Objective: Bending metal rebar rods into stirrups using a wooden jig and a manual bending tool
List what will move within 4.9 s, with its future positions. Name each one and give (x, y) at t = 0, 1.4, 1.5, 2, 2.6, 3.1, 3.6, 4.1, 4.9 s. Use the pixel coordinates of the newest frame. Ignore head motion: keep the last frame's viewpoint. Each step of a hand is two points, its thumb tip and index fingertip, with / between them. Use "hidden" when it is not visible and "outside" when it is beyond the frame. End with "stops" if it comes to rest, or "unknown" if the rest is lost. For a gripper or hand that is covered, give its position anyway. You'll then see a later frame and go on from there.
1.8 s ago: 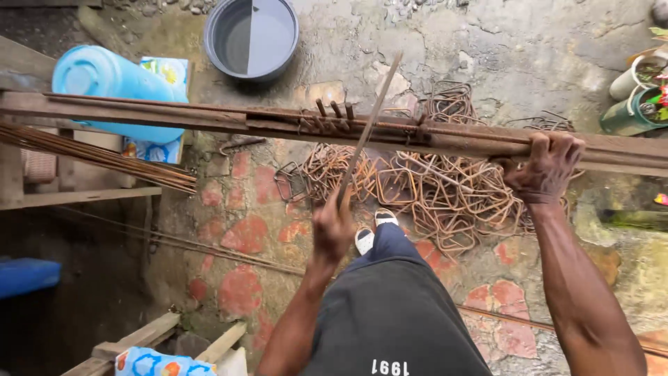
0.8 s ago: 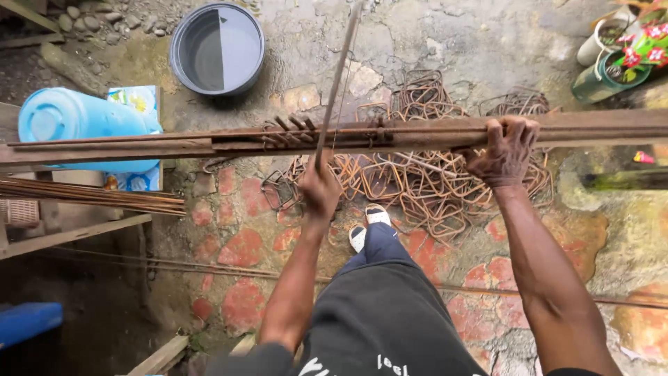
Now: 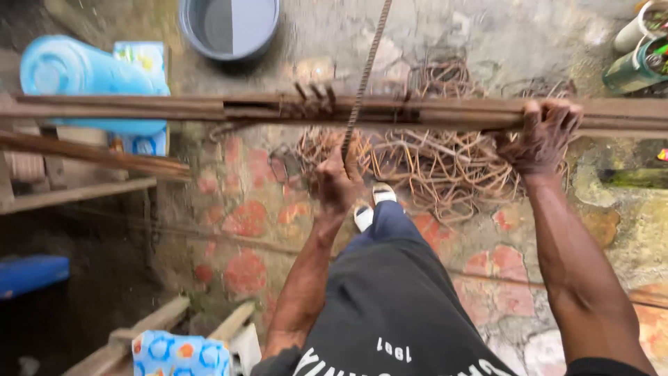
hacksaw with rebar frame: (366, 75) (355, 101) (337, 162) (356, 92) (370, 60) (379, 31) (372, 35) (344, 164) (342, 154)
left hand: (351, 150)/(349, 150) (332, 189)/(339, 167) (317, 243)/(322, 223) (338, 174)/(345, 156) (348, 143)/(351, 133) (363, 112)/(363, 103) (358, 120)/(359, 103) (326, 244)/(333, 231) (330, 229)/(337, 222)
right hand: (500, 119)/(530, 107) (494, 130)/(532, 106) (491, 133)/(531, 110) (509, 122)/(532, 106) (507, 122)/(534, 104) (509, 118)/(533, 108) (411, 133)/(438, 102) (416, 132)/(438, 106) (394, 127)/(435, 110)

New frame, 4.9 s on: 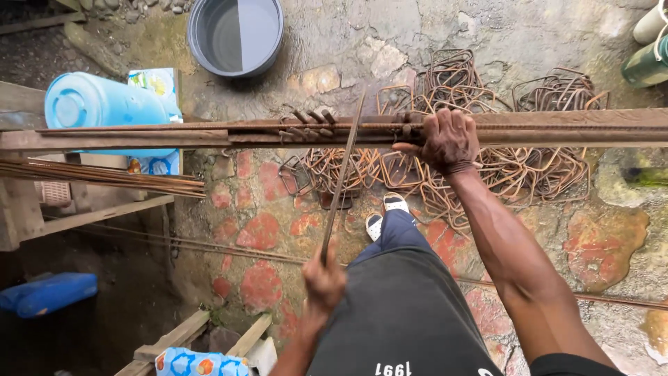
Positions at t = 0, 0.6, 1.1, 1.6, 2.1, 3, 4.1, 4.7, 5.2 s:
hacksaw with rebar frame: (342, 175) (344, 180) (373, 79) (363, 96) (369, 75) (353, 153) (370, 71) (375, 57) (362, 107)
left hand: (333, 251)/(340, 243) (321, 267)/(338, 274) (355, 167)/(370, 157) (340, 189)/(359, 190) (350, 159)/(364, 158) (333, 239)/(342, 231) (347, 156)/(361, 155) (360, 137)/(369, 134) (350, 191)/(356, 180)
right hand: (394, 146)/(434, 127) (406, 143)/(432, 128) stops

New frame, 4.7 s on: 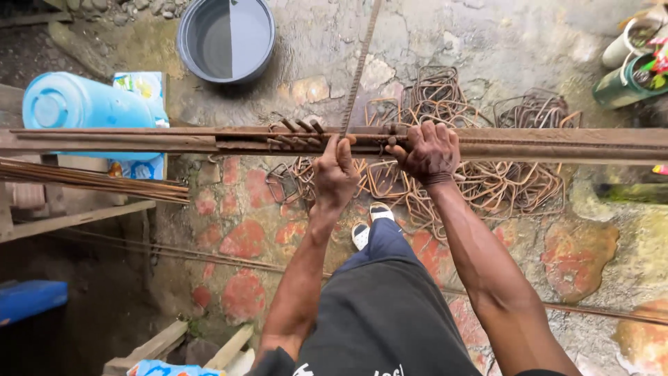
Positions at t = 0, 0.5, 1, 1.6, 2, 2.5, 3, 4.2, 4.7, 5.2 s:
hacksaw with rebar frame: (360, 68) (347, 116) (326, 184) (341, 154) (357, 73) (334, 166) (328, 188) (350, 102) (353, 80) (333, 152)
left hand: (344, 144)/(353, 142) (334, 196)/(340, 186) (306, 273)/(318, 262) (322, 234)/(337, 228) (343, 151)/(354, 154) (313, 244)/(325, 239) (311, 274)/(320, 263) (333, 187)/(341, 182) (340, 145)/(348, 151) (339, 197)/(346, 199)

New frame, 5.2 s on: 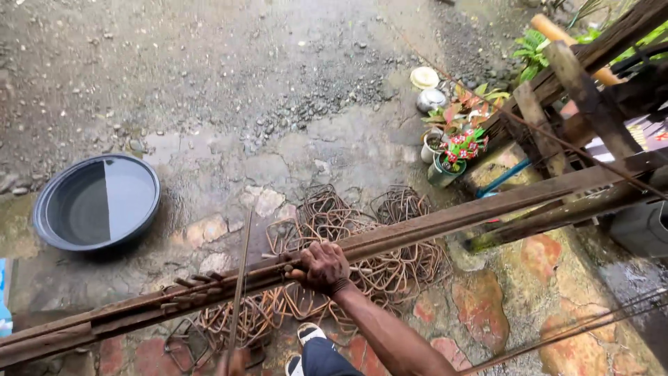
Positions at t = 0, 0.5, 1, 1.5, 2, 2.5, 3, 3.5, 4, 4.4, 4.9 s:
hacksaw with rebar frame: (240, 284) (246, 318) (245, 236) (245, 228) (236, 298) (236, 308) (243, 261) (241, 231) (238, 323) (246, 289) (244, 229)
left hand: (257, 329)/(265, 328) (199, 306)/(207, 301) (252, 318)/(260, 316) (249, 294)/(261, 300) outside outside (241, 328)/(254, 330) (240, 279)/(255, 284) outside outside/(257, 369) (244, 290)/(257, 291)

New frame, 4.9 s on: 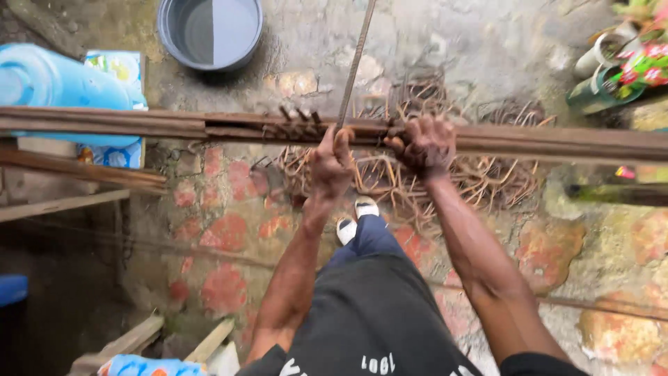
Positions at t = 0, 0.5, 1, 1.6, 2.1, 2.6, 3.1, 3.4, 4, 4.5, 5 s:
hacksaw with rebar frame: (356, 63) (331, 128) (336, 47) (344, 65) (329, 167) (354, 72) (350, 73) (338, 139) (356, 81) (364, 47) (335, 152)
left hand: (340, 130)/(350, 137) (320, 204)/(325, 209) (326, 122)/(326, 100) (328, 149)/(333, 128) (313, 250)/(318, 225) (338, 160)/(340, 144) (332, 177)/(337, 162) (321, 222)/(325, 203) (345, 164)/(346, 149) (349, 131)/(350, 120) (321, 224)/(322, 208)
right hand: (390, 138)/(413, 127) (388, 136)/(411, 124) (388, 141)/(410, 126) (388, 139)/(411, 125) (389, 137)/(411, 123) (387, 138)/(412, 124) (390, 138)/(412, 126) (388, 137)/(413, 124) (400, 119)/(421, 113) (398, 122)/(420, 120) (395, 126)/(418, 120)

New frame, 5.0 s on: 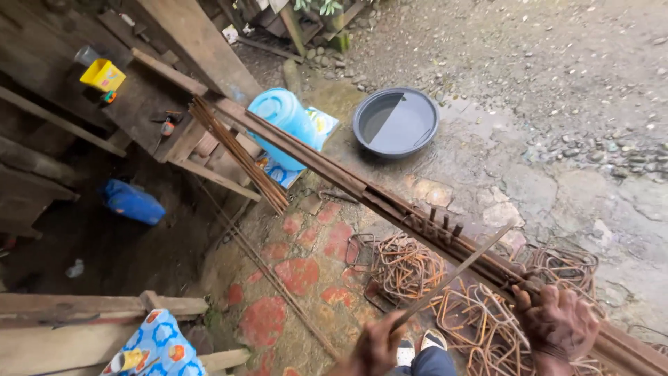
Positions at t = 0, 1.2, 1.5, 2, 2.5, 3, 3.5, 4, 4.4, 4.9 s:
hacksaw with rebar frame: (455, 274) (526, 219) (526, 220) (518, 221) (505, 236) (518, 212) (459, 264) (430, 298) (511, 224) (513, 218)
left hand: (408, 326)/(415, 313) (478, 269)/(483, 262) (469, 275)/(478, 266) (467, 271)/(471, 257) (455, 285)/(457, 284) (466, 270)/(468, 279) (415, 308)/(419, 317) (389, 340)/(392, 342) (459, 269)/(457, 274) (448, 278)/(449, 289)

